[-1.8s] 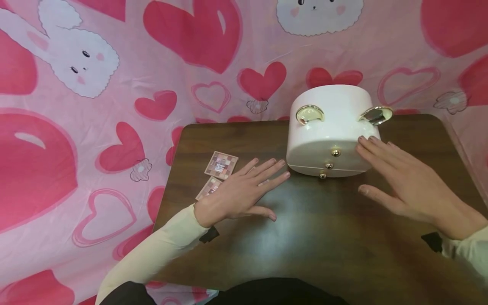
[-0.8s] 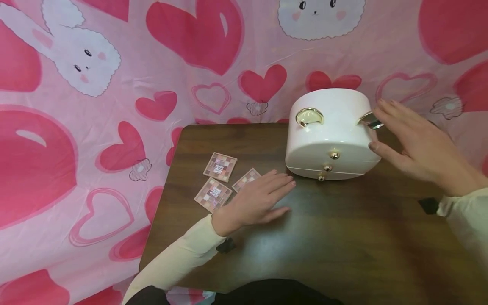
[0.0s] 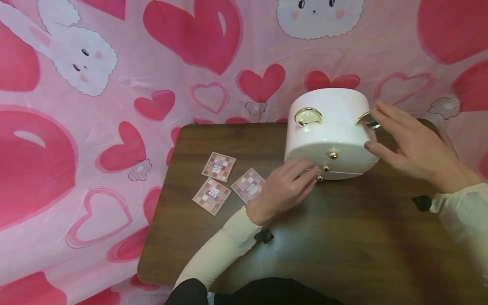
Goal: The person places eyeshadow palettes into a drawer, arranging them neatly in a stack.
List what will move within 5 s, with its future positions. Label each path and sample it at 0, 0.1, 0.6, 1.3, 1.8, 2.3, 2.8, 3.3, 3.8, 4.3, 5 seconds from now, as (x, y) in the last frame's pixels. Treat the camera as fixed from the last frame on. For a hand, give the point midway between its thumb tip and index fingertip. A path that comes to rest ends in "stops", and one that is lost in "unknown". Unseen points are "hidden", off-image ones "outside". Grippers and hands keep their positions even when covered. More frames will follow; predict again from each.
white top drawer with gold knob: (332, 155) (332, 155) (332, 155) (334, 154) (334, 154) (334, 155) (334, 158) (334, 163) (334, 167) (335, 170) (336, 172)
left hand: (319, 176) (323, 173) (336, 166) (344, 161) (343, 162) (345, 164) (345, 173) (345, 182) (346, 191) (347, 201) (349, 206)

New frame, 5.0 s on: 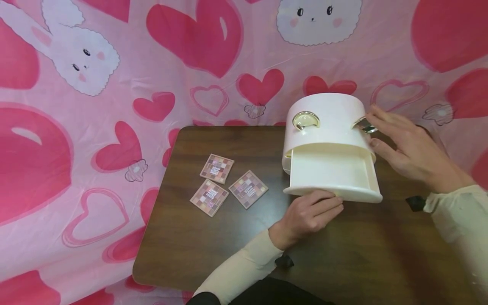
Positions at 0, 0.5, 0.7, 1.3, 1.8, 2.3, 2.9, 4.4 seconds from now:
left hand: (344, 207) (342, 209) (341, 210) (326, 217) (296, 217) (268, 208) (249, 197) (241, 195)

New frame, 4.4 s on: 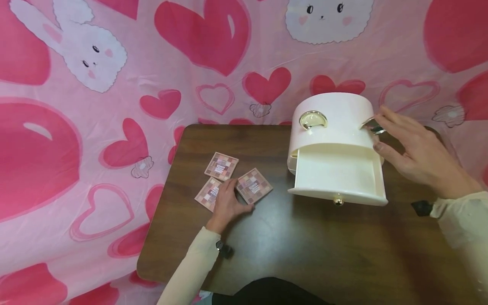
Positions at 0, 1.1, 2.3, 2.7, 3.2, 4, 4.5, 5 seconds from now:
square eyeshadow palette: (253, 186) (254, 176) (270, 165) (283, 162) (301, 165) (321, 166) (321, 168) (320, 170)
left hand: (245, 194) (244, 182) (255, 176) (266, 173) (282, 170) (305, 166) stops

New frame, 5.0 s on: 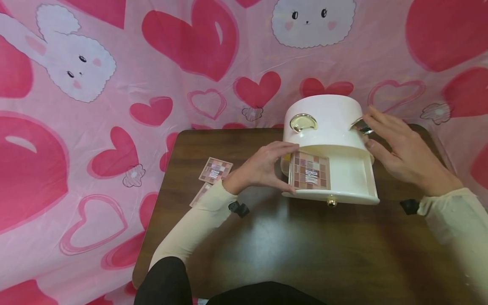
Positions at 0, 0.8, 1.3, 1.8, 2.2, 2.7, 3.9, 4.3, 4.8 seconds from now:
left hand: (299, 170) (300, 171) (301, 173) (295, 172) (266, 169) (226, 177) (205, 207) (203, 211) (199, 207)

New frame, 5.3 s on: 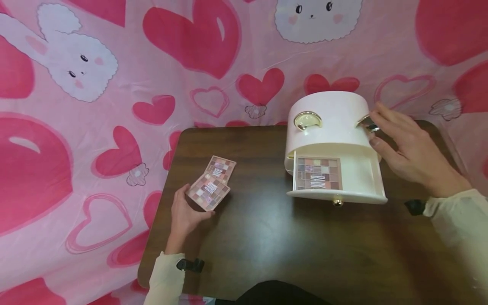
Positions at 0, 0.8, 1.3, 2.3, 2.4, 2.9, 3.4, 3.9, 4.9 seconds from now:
square eyeshadow palette: (208, 191) (220, 179) (230, 173) (252, 165) (257, 164) (273, 163) (288, 162) (304, 164) (321, 166)
left hand: (199, 199) (209, 188) (218, 181) (241, 173) (244, 172) (260, 169) (274, 167) (289, 167) (306, 166)

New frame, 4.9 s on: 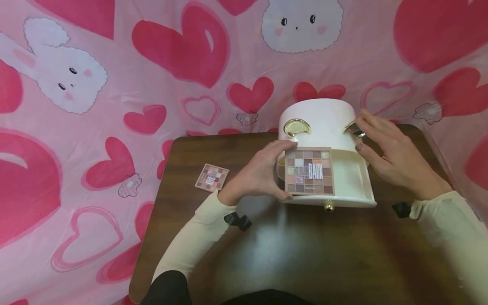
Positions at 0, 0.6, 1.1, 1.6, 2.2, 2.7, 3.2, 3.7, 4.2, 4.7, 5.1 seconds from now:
left hand: (296, 172) (304, 173) (303, 174) (304, 175) (303, 175) (302, 176) (300, 176) (276, 172) (240, 168) (217, 171) (208, 177)

